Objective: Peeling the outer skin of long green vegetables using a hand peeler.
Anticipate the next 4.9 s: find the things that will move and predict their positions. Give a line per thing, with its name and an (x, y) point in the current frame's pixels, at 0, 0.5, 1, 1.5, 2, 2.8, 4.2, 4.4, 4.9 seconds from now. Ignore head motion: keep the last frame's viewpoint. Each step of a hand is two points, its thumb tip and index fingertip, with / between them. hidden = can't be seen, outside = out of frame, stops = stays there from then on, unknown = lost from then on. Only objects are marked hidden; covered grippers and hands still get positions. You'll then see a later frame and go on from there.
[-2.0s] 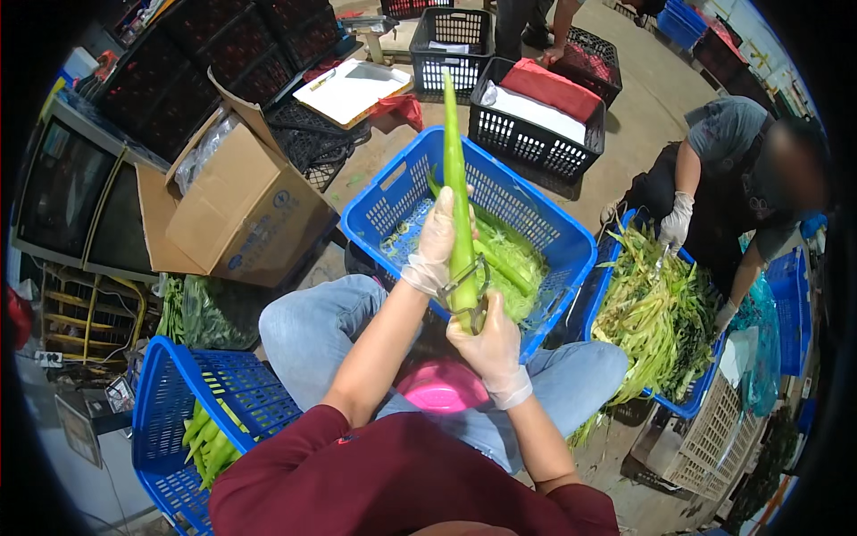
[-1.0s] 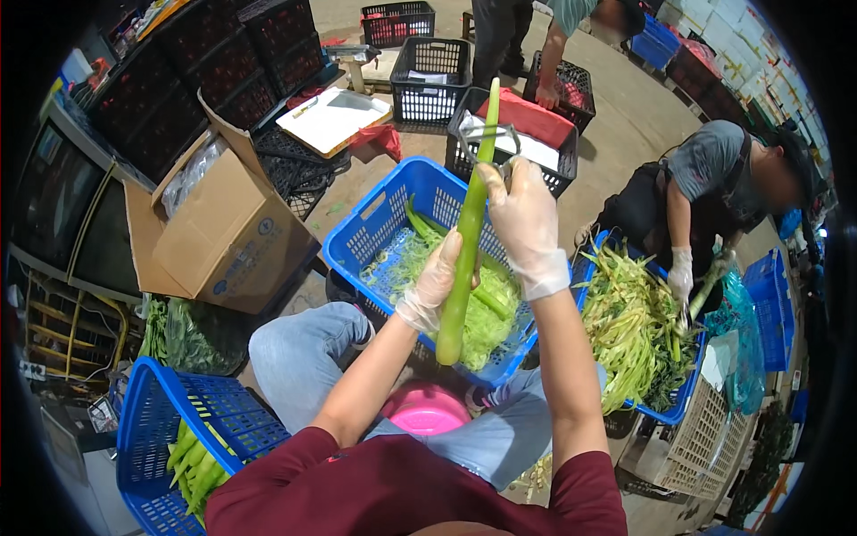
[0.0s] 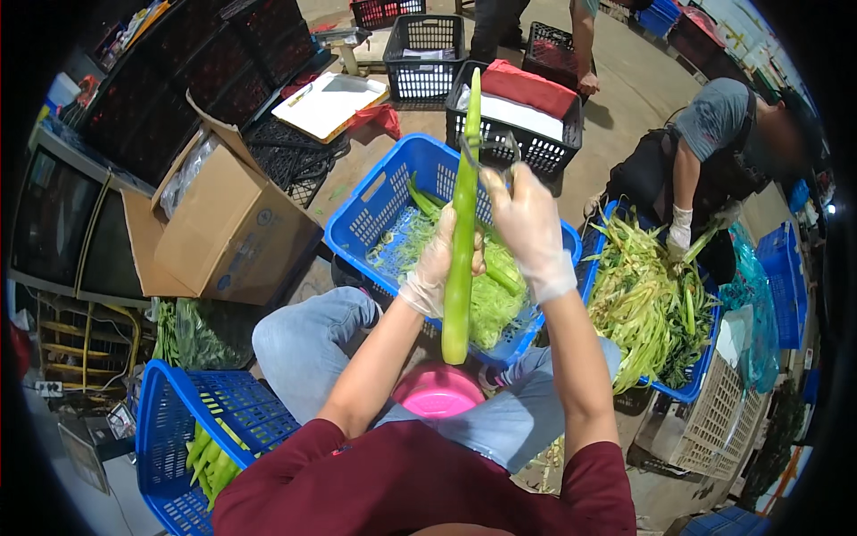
long green celtuce stalk: (465, 217) (467, 221) (481, 221) (476, 223) (459, 211) (475, 203) (418, 203) (420, 218) (423, 206)
metal Y-shaped peeler: (494, 163) (477, 205) (508, 149) (505, 259) (482, 312) (485, 223) (475, 320) (491, 309) (466, 299)
left hand: (447, 207)/(476, 210) (451, 211)/(466, 206) (461, 215)/(485, 219) (458, 214)/(481, 220) (439, 206)/(478, 215) (459, 213)/(480, 226) (396, 192)/(425, 181) (392, 192)/(426, 185) (404, 192)/(439, 187)
right hand: (488, 174)/(511, 186) (473, 225)/(492, 236) (498, 160)/(522, 177) (494, 283)/(508, 281) (454, 332)/(483, 316) (478, 245)/(500, 248) (469, 342)/(490, 342) (483, 331)/(500, 331) (464, 321)/(486, 322)

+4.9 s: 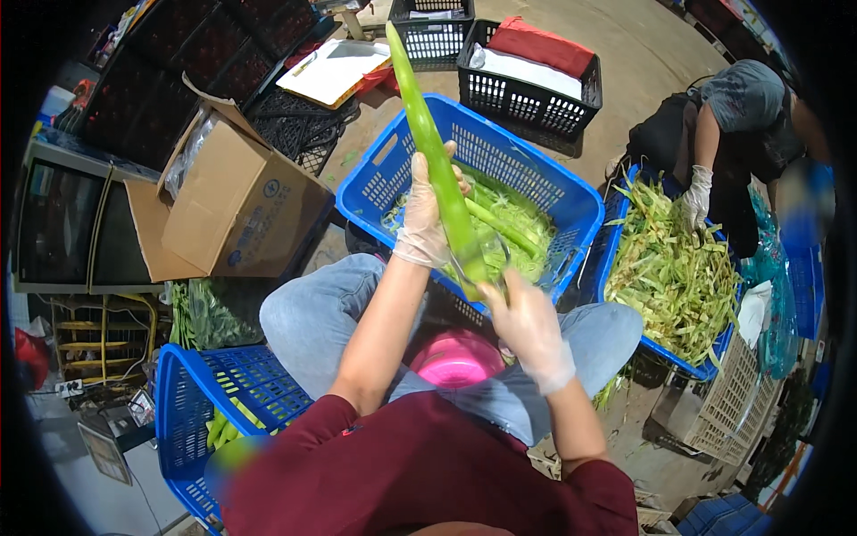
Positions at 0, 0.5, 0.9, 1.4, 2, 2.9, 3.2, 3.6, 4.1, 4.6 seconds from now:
long green celtuce stalk: (437, 166) (452, 161) (477, 153) (482, 157) (493, 163) (491, 173) (484, 179) (521, 169) (523, 186) (524, 184)
metal Y-shaped peeler: (485, 265) (496, 262) (489, 146) (507, 189) (515, 192) (505, 184) (523, 232) (541, 170) (528, 221) (533, 232)
left hand: (414, 152)/(453, 146) (431, 159)/(475, 164) (461, 171)/(493, 167) (464, 167)/(489, 176) (473, 171)/(509, 180) (476, 174)/(506, 185) (472, 168)/(499, 176) (524, 209)/(502, 159) (526, 226)/(510, 174) (526, 228)/(513, 176)
right hand: (483, 289)/(506, 290) (475, 283)/(491, 274) (486, 174)/(513, 173) (502, 214)/(521, 220) (505, 214)/(529, 224) (503, 206)/(527, 216) (515, 256)/(534, 261) (527, 195)/(554, 208) (514, 241)/(536, 252) (526, 247)/(546, 259)

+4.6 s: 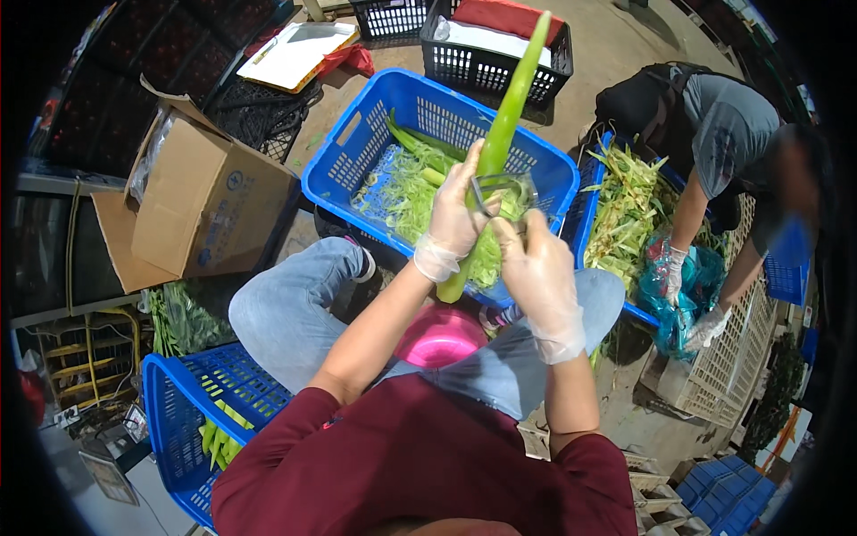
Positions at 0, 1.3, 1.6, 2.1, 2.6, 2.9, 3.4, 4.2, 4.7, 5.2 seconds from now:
long green celtuce stalk: (494, 154) (495, 148) (510, 151) (516, 161) (492, 146) (501, 141) (496, 154) (478, 150) (451, 149) (418, 141)
metal Y-shaped peeler: (506, 204) (490, 193) (530, 156) (558, 141) (501, 204) (512, 142) (513, 142) (483, 211) (468, 230) (485, 265)
left hand: (499, 200)/(482, 147) (501, 200)/(475, 141) (489, 200)/(473, 145) (496, 191)/(507, 178) (472, 172)/(480, 159) (483, 177)/(481, 157) (479, 174)/(490, 166) (456, 159)/(478, 171) (440, 144)/(468, 145) (401, 133)/(432, 126)
right hand: (499, 219)/(521, 231) (486, 201)/(513, 209) (491, 179)/(517, 177) (523, 153)/(516, 149) (489, 221)/(512, 226) (498, 169)/(525, 178) (500, 164)/(523, 177) (476, 235)/(498, 237) (470, 250)/(489, 249) (484, 293)/(502, 291)

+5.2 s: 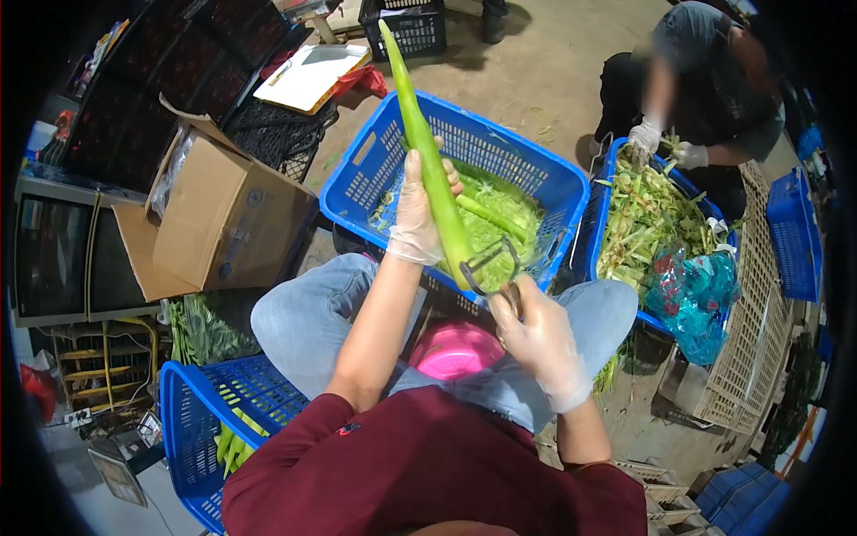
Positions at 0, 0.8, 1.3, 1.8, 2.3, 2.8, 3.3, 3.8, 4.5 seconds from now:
long green celtuce stalk: (428, 158) (432, 146) (403, 159) (371, 164) (276, 190) (318, 193) (332, 200) (344, 203) (364, 202)
metal Y-shaped peeler: (494, 273) (493, 243) (502, 274) (490, 271) (510, 275) stops
small wooden-handled knife: hidden hidden hidden hidden (379, 320) (392, 316) (406, 312) (437, 235) (470, 236)
left hand: (412, 150)/(441, 144) (438, 151)/(447, 138) (394, 144)/(407, 144) (407, 156)/(398, 152) (302, 170)/(301, 169) (333, 180)/(340, 181) (344, 179)/(347, 184) (365, 174)/(368, 179) (390, 174)/(394, 182)
right hand: (495, 301)/(513, 300) (487, 270)/(510, 262) (488, 297)/(511, 294) (490, 279)/(496, 283) (412, 299)/(413, 306) (385, 345)/(388, 345) (413, 340)/(414, 339) (437, 269)/(447, 260) (463, 262)/(475, 257)

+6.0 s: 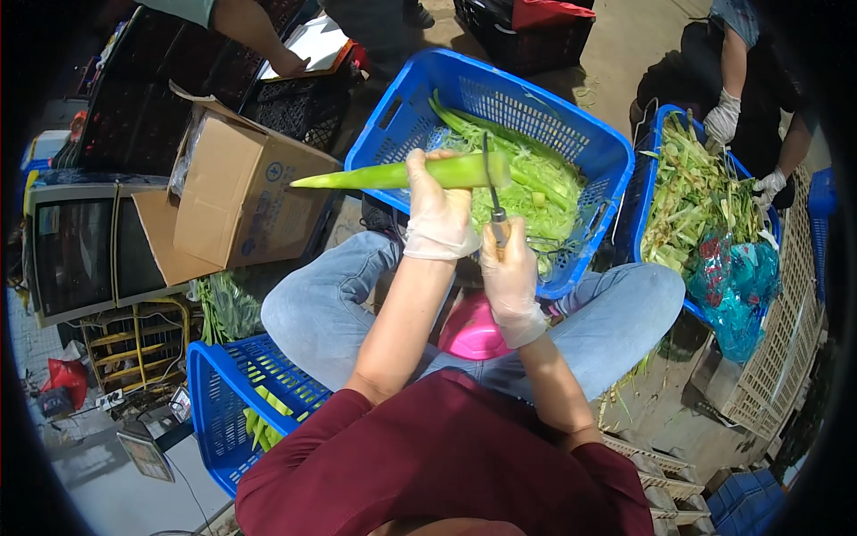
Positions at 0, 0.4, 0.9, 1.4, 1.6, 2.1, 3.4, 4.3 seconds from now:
long green celtuce stalk: (402, 176) (425, 169) (403, 167) (355, 157) (357, 160) (379, 108) (451, 162) (435, 167)
metal Y-shaped peeler: (549, 248) (549, 248) (549, 248) (549, 248) (549, 248) (549, 248) (520, 175) (537, 179)
small wooden-handled knife: (495, 204) (508, 205) (461, 275) hidden hidden hidden hidden hidden
left hand: (419, 146)/(431, 158) (416, 144)/(430, 156) (406, 141)/(422, 152) (375, 140)/(390, 151) (378, 146)/(391, 158) (429, 141)/(435, 144) (437, 182)/(463, 184) (430, 194)/(450, 183)
right hand: (482, 230)/(498, 230) (502, 206)/(492, 223) (460, 294)/(465, 300) (420, 303)/(424, 308) (413, 302)/(415, 305) (431, 292)/(431, 286) (527, 191)/(513, 207) (543, 172)/(523, 181)

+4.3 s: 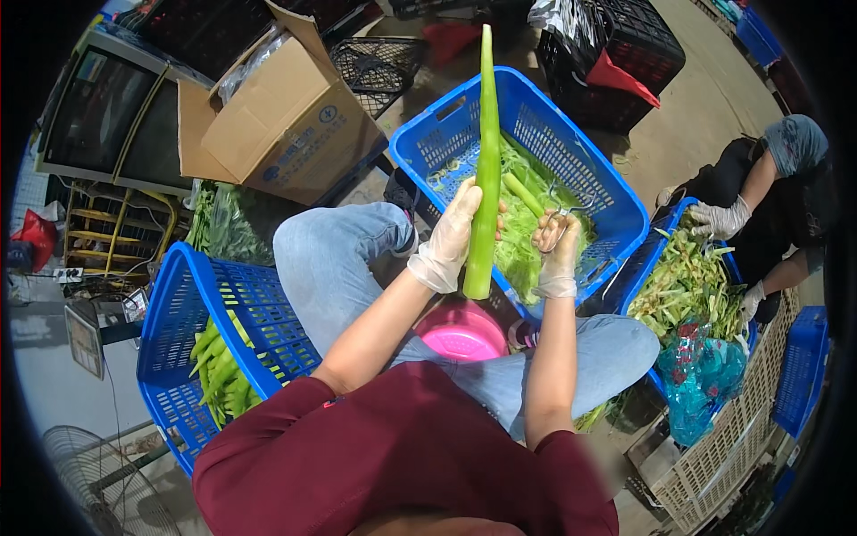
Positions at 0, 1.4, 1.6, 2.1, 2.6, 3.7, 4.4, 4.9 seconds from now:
long green celtuce stalk: (489, 166) (531, 194) (527, 195) (542, 191) (550, 187) (509, 180) (188, 345) (218, 360)
metal Y-shaped peeler: (562, 214) (562, 189) (541, 206) (586, 172) (583, 170) (586, 204) (563, 229) hidden
left hand: (477, 187)/(494, 186) (504, 227)/(511, 211) (500, 225)/(508, 212) (515, 231)/(518, 207) (517, 241)/(515, 210) (502, 211)/(490, 184) (171, 332)/(181, 330) (203, 369)/(209, 371)
right hand: (568, 212)/(548, 213) (557, 215)/(572, 208) (537, 235)/(552, 227) (574, 204)/(591, 198) (566, 201)/(586, 198) (585, 226)/(590, 230) (559, 244)/(571, 235) (559, 219)/(577, 221)

